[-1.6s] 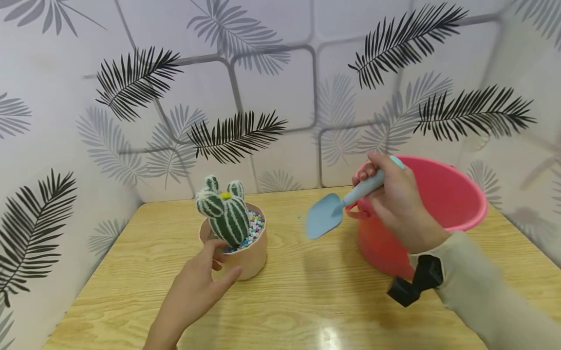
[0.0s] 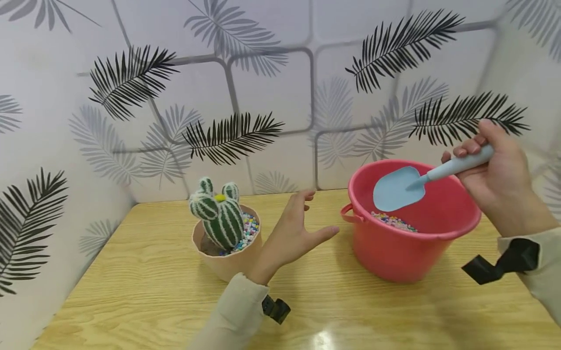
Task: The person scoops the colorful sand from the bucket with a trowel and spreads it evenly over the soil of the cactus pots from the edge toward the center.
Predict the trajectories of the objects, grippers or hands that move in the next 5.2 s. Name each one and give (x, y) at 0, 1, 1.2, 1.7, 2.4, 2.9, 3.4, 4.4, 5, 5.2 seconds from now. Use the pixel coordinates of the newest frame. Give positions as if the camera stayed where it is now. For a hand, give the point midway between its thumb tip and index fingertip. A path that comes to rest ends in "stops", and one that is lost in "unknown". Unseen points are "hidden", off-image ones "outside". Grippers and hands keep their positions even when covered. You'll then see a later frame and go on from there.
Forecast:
light blue trowel: (427, 178) (419, 190) (418, 197) (413, 207) (399, 200) (394, 203) (403, 199) (416, 189) (418, 186) (416, 184)
left hand: (324, 206) (362, 196) (363, 195) (367, 198) (367, 198) (369, 199) (369, 198) (369, 198) (367, 197) (362, 199)
right hand: (464, 135) (405, 155) (399, 165) (386, 182) (382, 177) (386, 171) (423, 154) (459, 153) (465, 157) (464, 159)

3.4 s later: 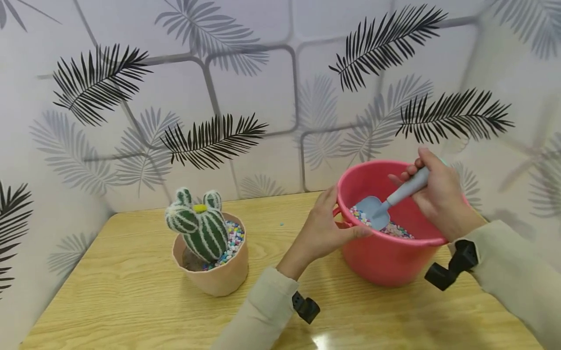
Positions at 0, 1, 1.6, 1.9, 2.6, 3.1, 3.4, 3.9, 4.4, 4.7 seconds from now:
light blue trowel: (390, 201) (403, 191) (405, 187) (403, 185) (392, 185) (368, 191) (351, 194) (326, 200) (305, 207) (293, 214)
left hand: (356, 202) (356, 201) (354, 201) (349, 202) (307, 200) (278, 206) (266, 213) (242, 225) (219, 235) (209, 237)
right hand: (409, 155) (445, 153) (451, 157) (450, 159) (445, 165) (423, 169) (404, 171) (377, 176) (358, 179) (346, 184)

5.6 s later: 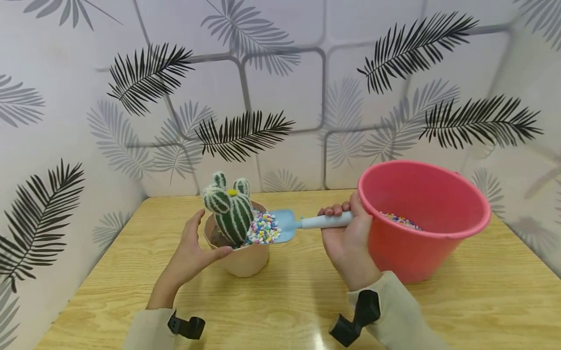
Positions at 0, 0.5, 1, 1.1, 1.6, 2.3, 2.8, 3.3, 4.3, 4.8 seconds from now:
light blue trowel: (302, 224) (297, 228) (299, 226) (299, 224) (301, 223) (301, 218) (298, 217) (300, 213) stops
left hand: (223, 223) (227, 225) (235, 229) (234, 230) (230, 230) (230, 229) (233, 231) (229, 229) (230, 229) (235, 230)
right hand: (346, 196) (342, 200) (341, 195) (341, 194) (338, 193) (334, 185) (326, 181) (325, 178) (324, 176) (320, 177)

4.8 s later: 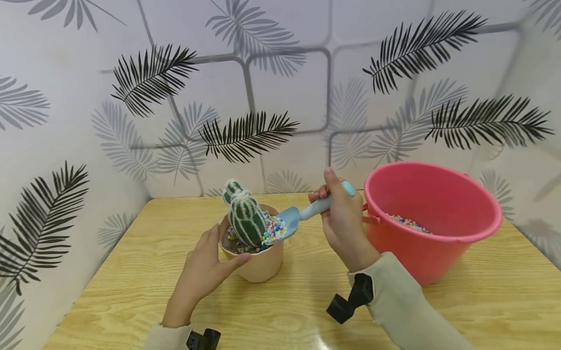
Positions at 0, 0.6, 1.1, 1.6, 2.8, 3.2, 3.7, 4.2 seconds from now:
light blue trowel: (303, 214) (308, 212) (307, 213) (308, 212) (299, 204) (309, 201) (345, 191) (395, 181)
left hand: (239, 232) (239, 232) (237, 232) (239, 232) (242, 231) (241, 232) (243, 240) (273, 246)
right hand: (326, 179) (329, 177) (325, 179) (326, 180) (314, 166) (322, 166) (368, 153) (427, 142)

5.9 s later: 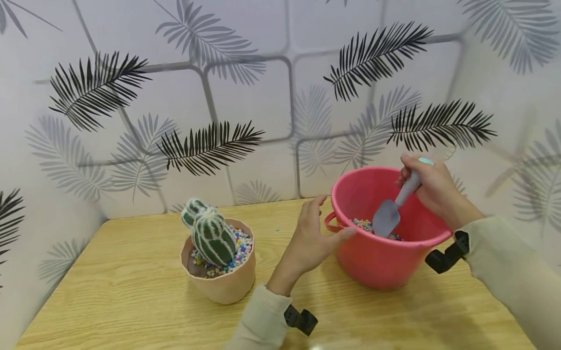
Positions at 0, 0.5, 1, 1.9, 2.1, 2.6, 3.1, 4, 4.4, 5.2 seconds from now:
light blue trowel: (399, 201) (398, 208) (395, 212) (375, 211) (374, 215) (393, 214) (380, 218) (393, 207) (396, 202) (403, 196)
left hand: (338, 207) (347, 207) stops
right hand: (394, 163) (390, 174) (382, 183) (375, 183) (371, 184) (375, 187) (380, 185) (423, 170) (432, 170) (449, 171)

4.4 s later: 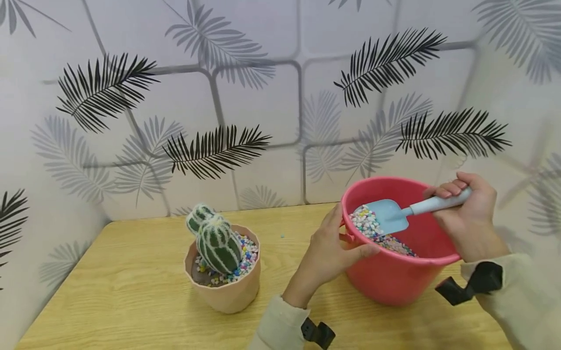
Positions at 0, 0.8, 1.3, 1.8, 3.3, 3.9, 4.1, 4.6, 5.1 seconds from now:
light blue trowel: (408, 211) (415, 205) (416, 203) (407, 202) (352, 219) (328, 227) (318, 229) (294, 234) (288, 247)
left hand: (361, 218) (359, 217) (352, 217) (331, 216) (276, 239) (247, 254) (230, 254) (204, 236) (209, 240)
right hand: (446, 179) (464, 180) (466, 183) (456, 183) (403, 194) (378, 200) (368, 201) (340, 205) (330, 218)

